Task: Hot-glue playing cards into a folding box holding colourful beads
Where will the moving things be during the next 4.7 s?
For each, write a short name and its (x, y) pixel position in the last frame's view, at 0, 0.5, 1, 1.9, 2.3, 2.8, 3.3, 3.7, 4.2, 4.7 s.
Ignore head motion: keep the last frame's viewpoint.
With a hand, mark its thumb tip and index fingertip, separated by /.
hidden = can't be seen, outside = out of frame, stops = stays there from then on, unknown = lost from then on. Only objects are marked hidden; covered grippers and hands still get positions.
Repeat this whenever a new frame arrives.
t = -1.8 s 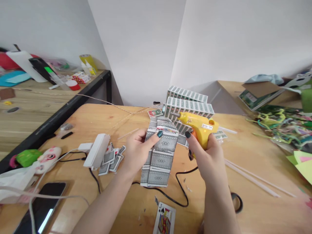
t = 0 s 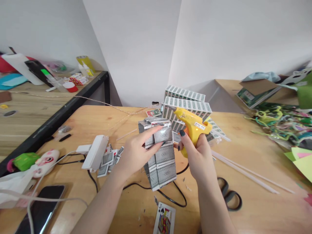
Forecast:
folding box made of playing cards: (159, 155) (163, 155) (162, 156) (160, 156) (162, 157) (162, 158) (161, 158) (154, 157) (156, 162) (159, 171)
yellow hot glue gun: (193, 125) (205, 127) (198, 128) (193, 130) (206, 129) (213, 130) (240, 143) (231, 151) (199, 142) (185, 136)
left hand: (160, 143)/(162, 127) (164, 155)/(173, 141) (165, 156)/(170, 140) (161, 151)/(167, 140) (166, 154)/(170, 142) (166, 154)/(171, 143) (165, 156)/(169, 144) (153, 145)/(158, 137) (153, 143)/(156, 131) (155, 147)/(158, 136)
right hand: (183, 131)/(187, 135) (190, 129)/(180, 128) (183, 132)/(175, 128) (179, 134)/(173, 128) (189, 132)/(193, 131) (196, 132)/(198, 133) (226, 144)/(220, 148) (216, 160)/(214, 164) (181, 145)/(182, 142) (167, 145)/(167, 135)

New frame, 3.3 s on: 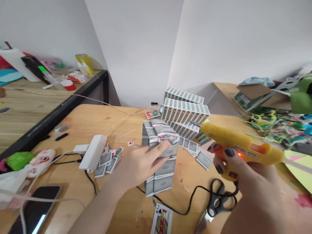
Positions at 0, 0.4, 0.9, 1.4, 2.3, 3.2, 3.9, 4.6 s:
folding box made of playing cards: (160, 159) (153, 158) (155, 163) (158, 172) (156, 179) (156, 177) (152, 185) (151, 181)
yellow hot glue gun: (237, 146) (228, 153) (197, 144) (184, 137) (181, 143) (180, 143) (215, 151) (208, 158)
left hand: (164, 157)/(169, 145) (153, 146)/(158, 138) (152, 144)/(155, 132) (154, 148)/(157, 137) (156, 153)/(159, 144) (156, 151)/(158, 141) (152, 166)/(164, 157) (157, 166)/(165, 172)
right hand: (224, 146)/(218, 150) (214, 161)/(212, 165) (180, 146)/(181, 144) (166, 146)/(166, 136) (166, 153)/(169, 141) (168, 153)/(171, 143) (202, 157)/(197, 156) (197, 169)/(193, 163)

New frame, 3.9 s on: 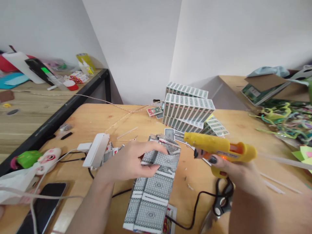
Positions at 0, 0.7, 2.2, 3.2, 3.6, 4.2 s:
folding box made of playing cards: (153, 185) (151, 181) (156, 177) (157, 177) (156, 177) (152, 162)
yellow hot glue gun: (221, 149) (213, 156) (231, 148) hidden hidden (246, 145)
left hand: (153, 164)/(165, 155) (157, 165)/(166, 171) (161, 165)/(170, 170) (162, 165)/(170, 171) (160, 165)/(168, 170) (152, 145)/(159, 124)
right hand: (206, 156)/(201, 154) (200, 169)/(196, 162) (226, 171)/(221, 169) unknown

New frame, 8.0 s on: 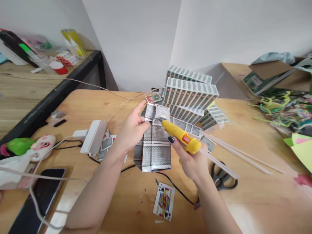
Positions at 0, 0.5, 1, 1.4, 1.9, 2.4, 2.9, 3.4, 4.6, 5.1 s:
folding box made of playing cards: (155, 138) (154, 138) (154, 138) (153, 137) (153, 139) (152, 140) (151, 143) (150, 144) (148, 145) (147, 145)
yellow hot glue gun: (181, 136) (181, 132) (183, 132) (201, 131) (181, 141) (177, 149) stops
left hand: (152, 124)/(146, 101) (153, 125)/(150, 104) (152, 124)/(148, 104) (150, 125)/(147, 103) (151, 125)/(147, 103) (152, 126)/(149, 105) (153, 122)/(148, 103) (156, 120)/(147, 99) (157, 120)/(149, 100) (154, 117)/(149, 100)
right hand: (171, 139)/(174, 144) (172, 133)/(170, 140) (174, 130)/(174, 141) (192, 131)/(189, 131) (183, 147)/(185, 140) (170, 126)/(157, 119) (170, 127)/(158, 120) (166, 123)/(160, 123) (165, 124)/(160, 129) (165, 125)/(160, 130)

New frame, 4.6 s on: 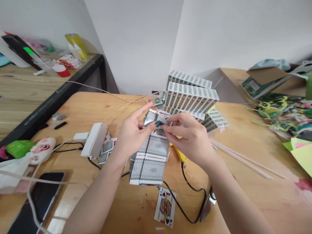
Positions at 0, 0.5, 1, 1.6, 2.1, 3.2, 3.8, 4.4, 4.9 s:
yellow hot glue gun: (180, 153) (180, 153) (180, 153) (180, 153) (178, 143) (205, 137) (194, 142) (200, 143) (205, 143)
clubs number playing card: hidden hidden hidden hidden hidden (173, 124) (179, 130) (181, 125) (182, 121)
left hand: (159, 123)/(151, 104) (156, 120)/(151, 103) (157, 122)/(149, 101) (154, 123)/(146, 99) (150, 120)/(139, 97) (143, 121)/(138, 99) (145, 120)/(140, 100) (146, 120)/(141, 101) (148, 121)/(147, 102)
right hand: (167, 128)/(162, 133) (167, 129)/(162, 134) (167, 128)/(161, 132) (168, 128)/(161, 130) (178, 151)/(179, 144) (199, 139)/(195, 147) (193, 147)/(194, 140) unknown

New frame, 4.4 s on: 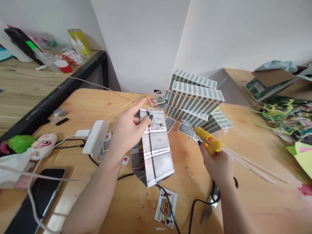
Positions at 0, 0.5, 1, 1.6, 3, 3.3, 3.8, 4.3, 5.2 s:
yellow hot glue gun: (204, 144) (209, 145) (205, 141) (194, 147) (188, 146) (187, 146) (186, 148) (186, 145) (187, 147)
clubs number playing card: (184, 126) (186, 122) (174, 137) hidden hidden hidden hidden hidden hidden
left hand: (151, 119)/(146, 99) (153, 120)/(151, 100) (153, 119)/(153, 102) (154, 121)/(153, 104) (153, 121)/(149, 101) stops

